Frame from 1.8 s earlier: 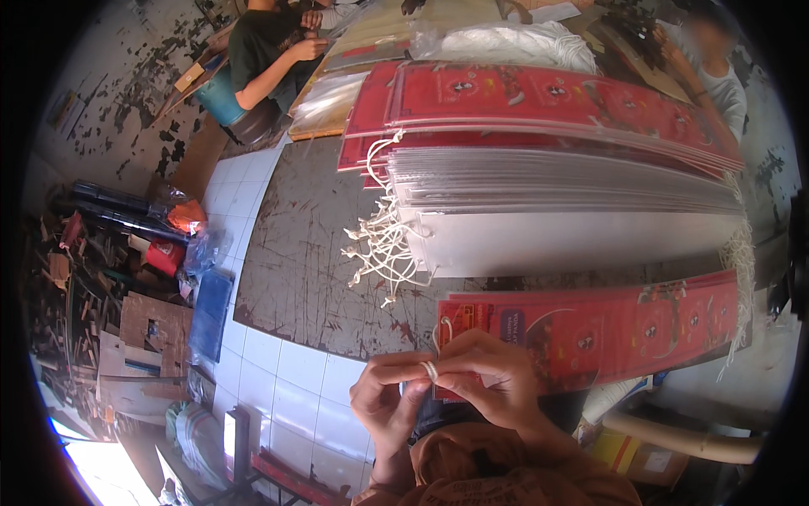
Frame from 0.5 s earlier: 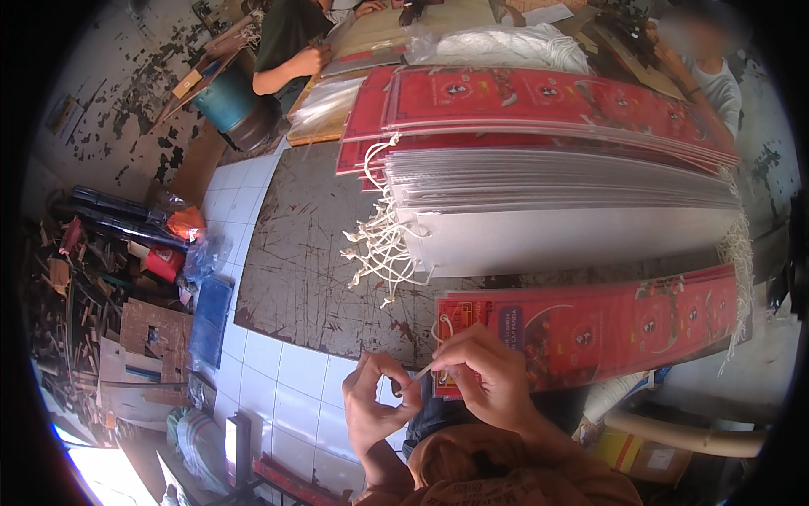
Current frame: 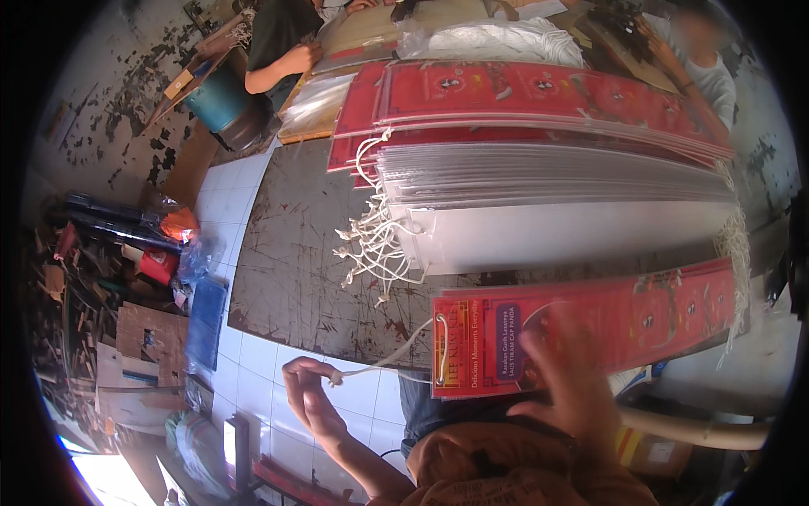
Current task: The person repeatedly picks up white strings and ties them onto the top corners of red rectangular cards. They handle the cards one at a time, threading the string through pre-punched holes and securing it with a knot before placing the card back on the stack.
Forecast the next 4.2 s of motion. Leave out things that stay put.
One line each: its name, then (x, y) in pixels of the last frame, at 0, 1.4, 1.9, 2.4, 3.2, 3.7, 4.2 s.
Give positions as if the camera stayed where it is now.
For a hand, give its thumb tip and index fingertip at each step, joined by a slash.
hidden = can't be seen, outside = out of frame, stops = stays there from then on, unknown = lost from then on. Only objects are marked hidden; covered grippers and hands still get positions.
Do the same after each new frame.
long red printed card with white back: hidden (596, 329) (601, 328) (586, 331) (586, 350) (589, 348) (593, 347)
white string: hidden hidden hidden (726, 351) (743, 325) (555, 325) (541, 330)
left hand: (310, 387)/(314, 364) (320, 360)/(330, 363) (441, 367)/(418, 365) (419, 366)/(419, 365) (425, 392)/(424, 396) (425, 398)/(435, 393) (434, 403)/(444, 391)
right hand: (528, 394)/(540, 335) (685, 299)/(710, 272) (711, 330)/(716, 320) (714, 370)/(720, 369) (743, 342)/(749, 334) (512, 389)/(503, 368) (462, 410)/(468, 401)

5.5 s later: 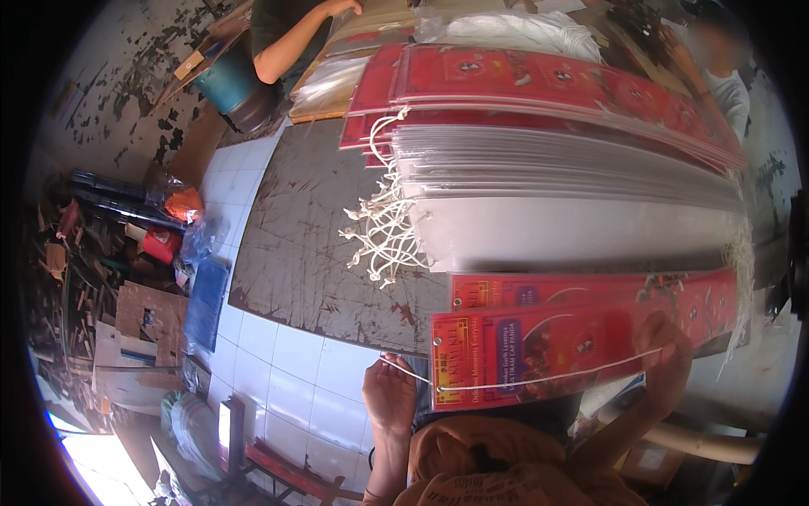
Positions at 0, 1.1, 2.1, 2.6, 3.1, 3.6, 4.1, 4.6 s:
long red printed card with white back: (592, 344) (589, 346) (591, 346) (589, 347) (587, 349) (586, 348) (588, 349) (602, 326)
white string: (518, 383) (462, 372) (462, 376) (459, 376) (462, 360) (450, 358) (478, 358) (408, 339)
left hand: (376, 362)/(383, 357) (417, 353)/(415, 338) (424, 352)/(428, 339) (423, 353)/(428, 343) (419, 354)/(425, 343) (417, 351)/(421, 334) (421, 353)/(421, 342) (366, 358)/(367, 362)
right hand: (662, 345)/(649, 354) (479, 359)/(476, 337) (470, 367)/(465, 335) (459, 369)/(457, 344) (452, 372)/(445, 345) (442, 369)/(438, 345) (470, 427)/(481, 365) (500, 394)/(539, 332)

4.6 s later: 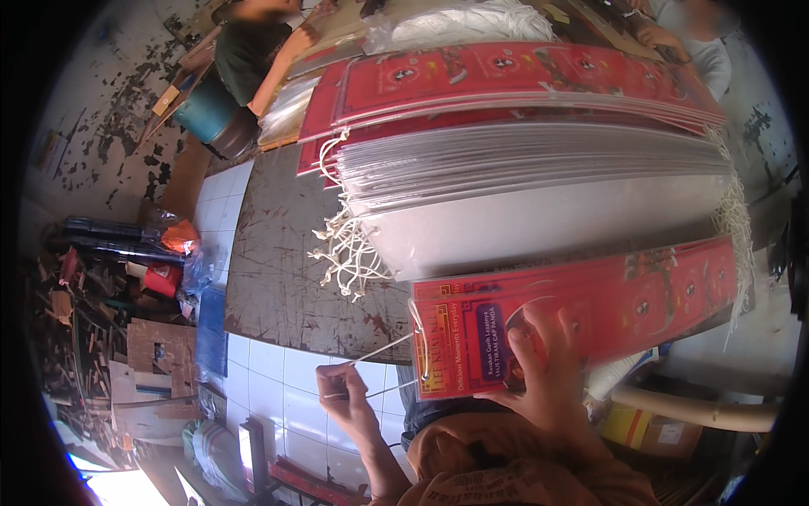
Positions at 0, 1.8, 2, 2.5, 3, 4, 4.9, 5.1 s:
white string: (389, 347) (378, 339) (374, 338) (430, 379) (416, 370) (422, 382) (415, 369) (417, 372)
left hand: (351, 368)/(352, 372) (297, 372)/(306, 384) (295, 383)/(302, 385) (435, 438)/(432, 420) (390, 447)/(418, 368) (387, 451)/(435, 437) (422, 418)/(418, 399) (416, 402)/(412, 397)
right hand: (482, 394)/(507, 331) (427, 343)/(438, 323) (427, 342)/(438, 319) (457, 442)/(445, 422) (432, 435)/(427, 420) (441, 447)/(435, 443) (421, 426)/(424, 415) (421, 414)/(421, 401)

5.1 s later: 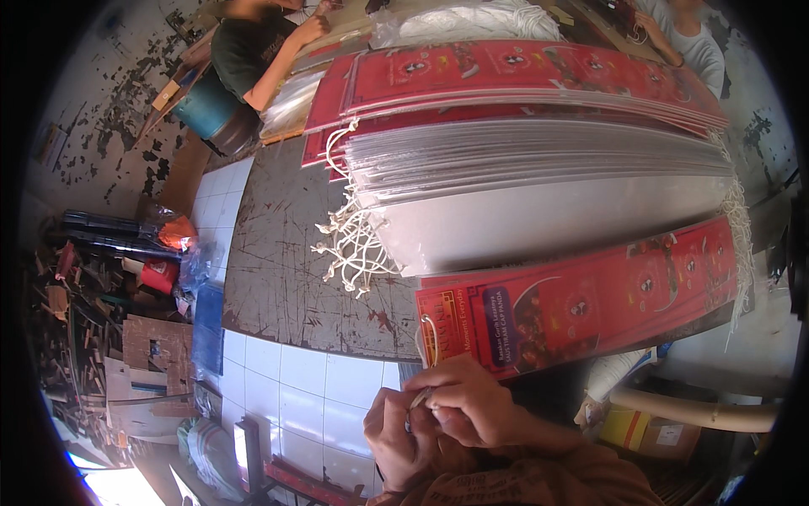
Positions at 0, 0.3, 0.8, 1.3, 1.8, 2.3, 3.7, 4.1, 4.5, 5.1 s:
white string: (423, 369) (433, 364) (431, 354) (428, 358) (432, 352) (432, 354) (424, 354) (424, 349) (422, 354) (427, 346)
left hand: (422, 401)/(418, 395) (427, 386)/(426, 381) (437, 380)/(437, 378) (423, 382)/(410, 371) (434, 385)/(420, 382) (441, 392)/(426, 379) (413, 377)/(401, 377) (411, 370)/(398, 368) (404, 371)/(391, 370) (447, 371)/(406, 351)
right hand: (429, 413)/(429, 400) (442, 383)/(445, 371) (446, 376)/(445, 363) (441, 387)/(437, 370) (445, 398)/(443, 381) (447, 396)/(441, 381) (437, 391)/(426, 370) (442, 377)/(425, 357) (446, 366)/(432, 342) (449, 362)/(437, 345)

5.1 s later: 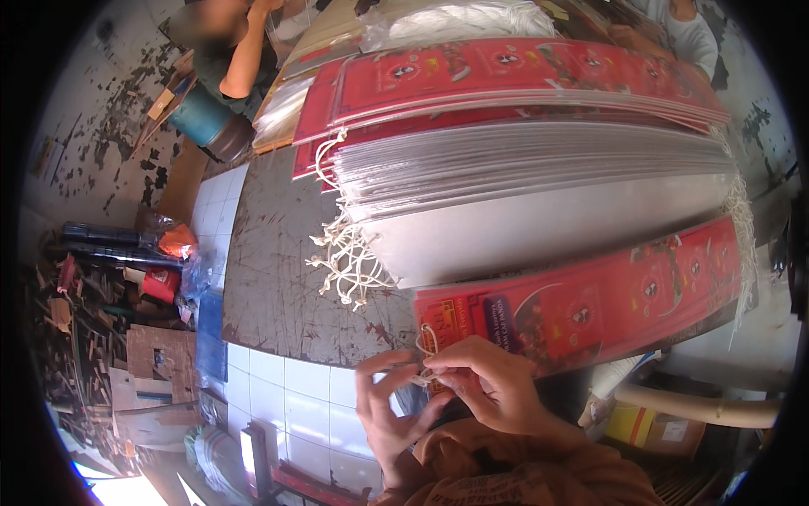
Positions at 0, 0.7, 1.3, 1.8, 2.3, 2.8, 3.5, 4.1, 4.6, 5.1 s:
long red printed card with white back: (587, 315) (587, 315) (587, 315) (592, 312) (563, 235) stops
long red printed card with white back: hidden hidden hidden hidden (588, 316) (588, 316) (588, 316) (588, 316) (586, 315) (582, 343)
white string: (426, 359) (437, 369) (416, 350) (416, 355) (399, 321) (388, 323) stops
white string: hidden hidden hidden hidden hidden hidden (733, 318) (737, 316) (739, 313) (672, 317)
left hand: (446, 383)/(404, 365) (431, 394)/(412, 396) (273, 390)/(279, 384) (323, 355)/(333, 348) (330, 366)/(334, 354) (328, 366)/(332, 355) (418, 372)/(386, 348) (400, 384)/(389, 376) (428, 366)/(413, 370) (423, 403)/(416, 411)
right hand: (448, 374)/(435, 359) (459, 369)/(442, 371) (542, 378)/(565, 327) (591, 346)/(611, 308) (561, 239)/(569, 212) (607, 250)/(614, 188) (726, 340)/(731, 333) (732, 333)/(734, 335) (721, 321)/(715, 316) (595, 344)/(606, 339)

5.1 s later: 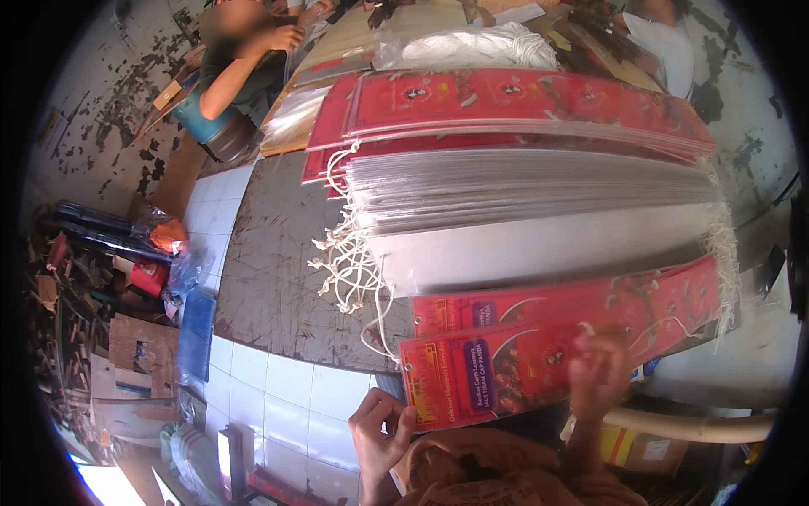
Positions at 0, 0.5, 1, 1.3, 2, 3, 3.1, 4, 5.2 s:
white string: (651, 328) (510, 346) (506, 349) (507, 349) (486, 409) (434, 415) (434, 414) (401, 376) (432, 393)
left hand: (412, 406)/(403, 414) (407, 411)/(425, 407) (409, 413)/(419, 405) (411, 412)/(422, 405) (373, 384)/(376, 387) (405, 387)/(408, 372) (405, 386)/(408, 372) (323, 395)/(325, 396) (424, 478)/(429, 451)
right hand: (577, 353)/(588, 348) (452, 414)/(448, 398) (433, 425)/(442, 415) (426, 421)/(434, 413) (582, 415)/(575, 406) (438, 390)/(439, 376) (436, 392)/(437, 379) (429, 417)/(442, 372) (432, 460)/(432, 450)

